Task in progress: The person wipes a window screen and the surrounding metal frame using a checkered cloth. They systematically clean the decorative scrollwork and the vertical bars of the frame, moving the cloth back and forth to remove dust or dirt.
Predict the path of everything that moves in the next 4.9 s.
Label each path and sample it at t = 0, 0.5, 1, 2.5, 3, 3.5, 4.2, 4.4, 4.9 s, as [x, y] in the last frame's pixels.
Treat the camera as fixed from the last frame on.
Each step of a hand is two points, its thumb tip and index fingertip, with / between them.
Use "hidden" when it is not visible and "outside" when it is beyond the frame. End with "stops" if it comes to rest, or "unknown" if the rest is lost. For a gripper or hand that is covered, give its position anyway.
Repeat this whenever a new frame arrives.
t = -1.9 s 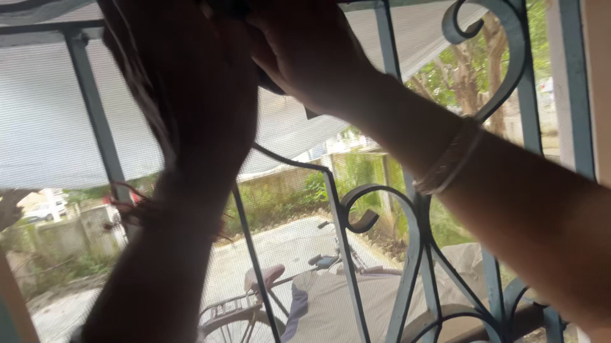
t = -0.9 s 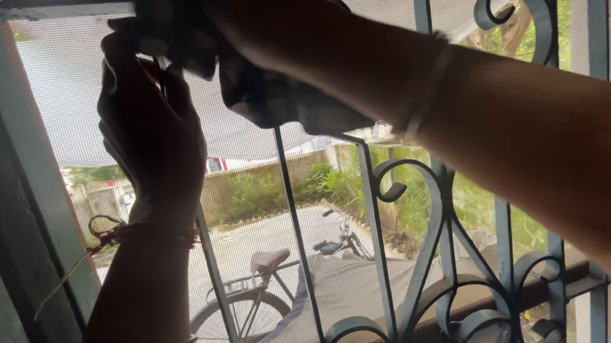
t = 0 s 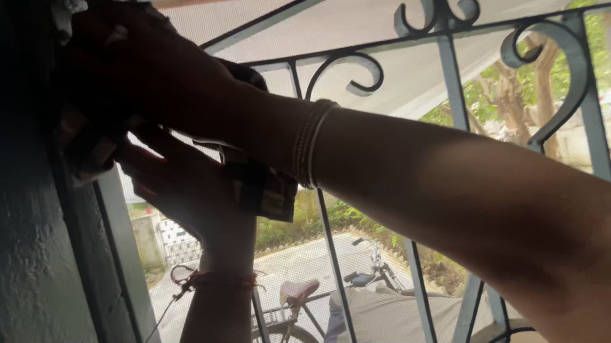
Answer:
dark checkered cloth: [105, 119] [107, 117] [102, 100] [315, 155] [353, 125] [396, 90] [353, 92] [353, 70] [356, 76]
left hand: [231, 117]/[125, 115] [175, 120]/[100, 125] [219, 118]/[115, 111] [243, 89]/[231, 66] [266, 89]/[222, 56] outside [313, 7]/outside [313, 7]/outside [329, 15]/[294, 15]
right hand: [80, 70]/[56, 31] [98, 72]/[79, 50] [96, 51]/[91, 36] [257, 52]/[249, 43] unknown

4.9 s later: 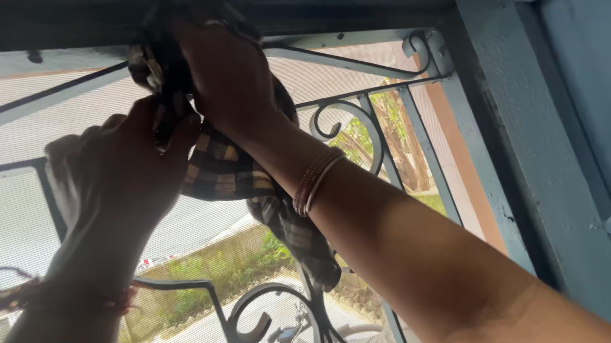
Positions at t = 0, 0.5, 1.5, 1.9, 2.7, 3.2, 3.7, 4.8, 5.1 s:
dark checkered cloth: [239, 167] [250, 190] [299, 210] [296, 225] [301, 233] [287, 238] [281, 220] [292, 222] [282, 250]
left hand: [196, 119]/[160, 113] [199, 119]/[159, 99] [238, 104]/[203, 98] [248, 116]/[208, 125] [204, 136]/[173, 161] [204, 123]/[179, 119] [239, 190]/[185, 91] [240, 187]/[179, 101] [235, 188]/[185, 105]
right hand: [188, 52]/[181, 27] [233, 79]/[259, 50] [235, 102]/[239, 70] [249, 106]/[248, 75] [193, 123]/[202, 104] [208, 119]/[199, 108] [230, 113]/[223, 73] [207, 122]/[197, 86] [221, 139]/[209, 87]

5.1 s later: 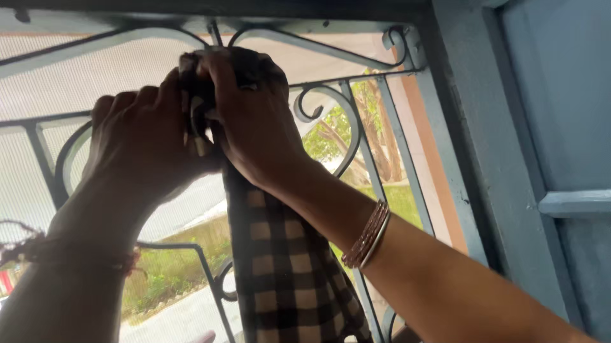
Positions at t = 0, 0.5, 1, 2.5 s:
dark checkered cloth: [272, 219] [265, 226] [191, 235] [120, 331]
left hand: [227, 159]/[178, 73] [185, 143]/[164, 121] [158, 149]/[144, 124] outside
right hand: [215, 108]/[205, 55] [192, 122]/[176, 78] [133, 137]/[97, 121] [6, 174]/[4, 153]

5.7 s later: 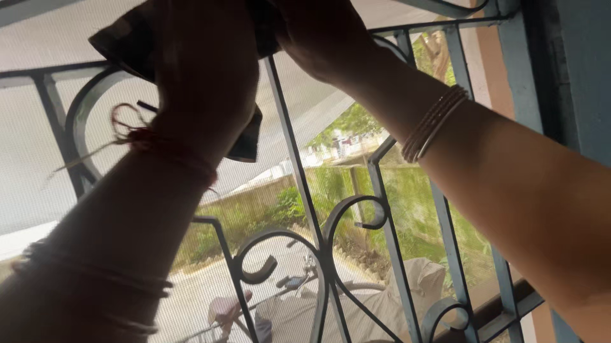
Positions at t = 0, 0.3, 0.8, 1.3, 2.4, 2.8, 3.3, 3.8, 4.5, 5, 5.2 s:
dark checkered cloth: [134, 48] [235, 93] [331, 14] [283, 25] [299, 166] [288, 226] [318, 213] [289, 231] [283, 262] [279, 270] [281, 291]
left hand: [233, 27]/outside [219, 53]/[209, 6] [292, 24]/[293, 7] [270, 24]/[276, 1] [275, 163]/[271, 140] [244, 118]/[251, 126] [315, 227]/[303, 206] [280, 156]/[259, 129] [272, 299]/[256, 250] [257, 289]/[246, 265] [263, 313]/[252, 292]

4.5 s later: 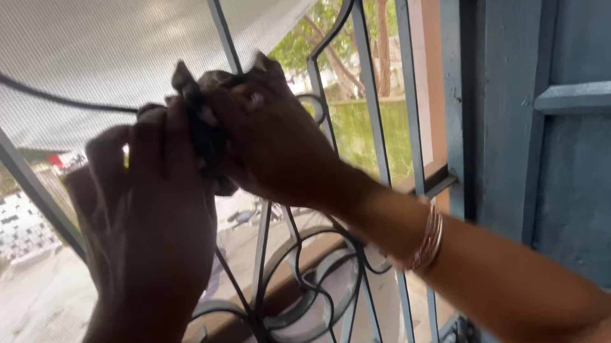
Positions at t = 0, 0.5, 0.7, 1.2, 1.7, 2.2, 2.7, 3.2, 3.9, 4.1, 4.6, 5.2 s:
dark checkered cloth: [210, 124] [211, 144] [213, 158] [206, 150] [47, 141] [67, 149] [91, 176] [141, 204] [205, 288] [211, 325] [190, 293] [227, 294]
left hand: [204, 162]/[178, 107] [189, 162]/[173, 138] [195, 177]/[180, 154] [171, 149]/[159, 151] [31, 149]/[25, 110] [125, 181]/[112, 158] [137, 216]/[93, 204] [185, 252]/[147, 231] [204, 300]/[195, 278] [220, 337]/[214, 311] [223, 318]/[212, 298] [249, 321]/[211, 291]
right hand: [197, 148]/[185, 80] [210, 141]/[209, 121] [222, 157]/[217, 132] [214, 136]/[202, 124] [53, 125]/[12, 97] [57, 125]/[21, 102] [107, 192]/[89, 147] [158, 226]/[159, 186] [219, 293]/[218, 256] [232, 311]/[224, 274] [204, 302]/[206, 256] [233, 272]/[225, 275]

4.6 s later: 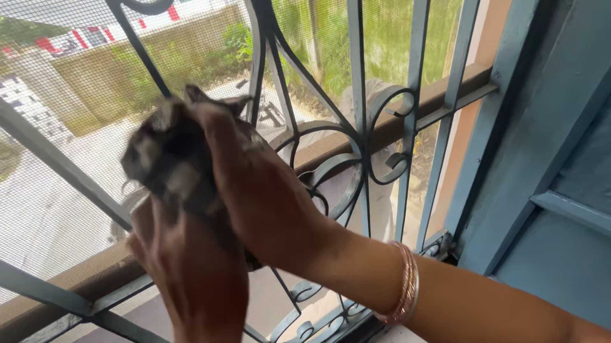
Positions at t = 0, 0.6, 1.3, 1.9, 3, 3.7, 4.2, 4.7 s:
dark checkered cloth: [181, 157] [225, 168] [254, 208] [262, 100] [265, 51] [211, 43] [209, 33] [219, 60]
left hand: [221, 192]/[208, 171] [249, 199]/[207, 162] [282, 233]/[246, 195] [288, 158]/[260, 124] [266, 69]/[230, 42] [222, 45]/[228, 17] [224, 81]/[191, 43] [176, 71]/[128, 25]
right hand: [198, 167]/[197, 111] [234, 149]/[223, 147] [259, 206]/[244, 197] [267, 100]/[246, 74] [261, 33]/outside unknown

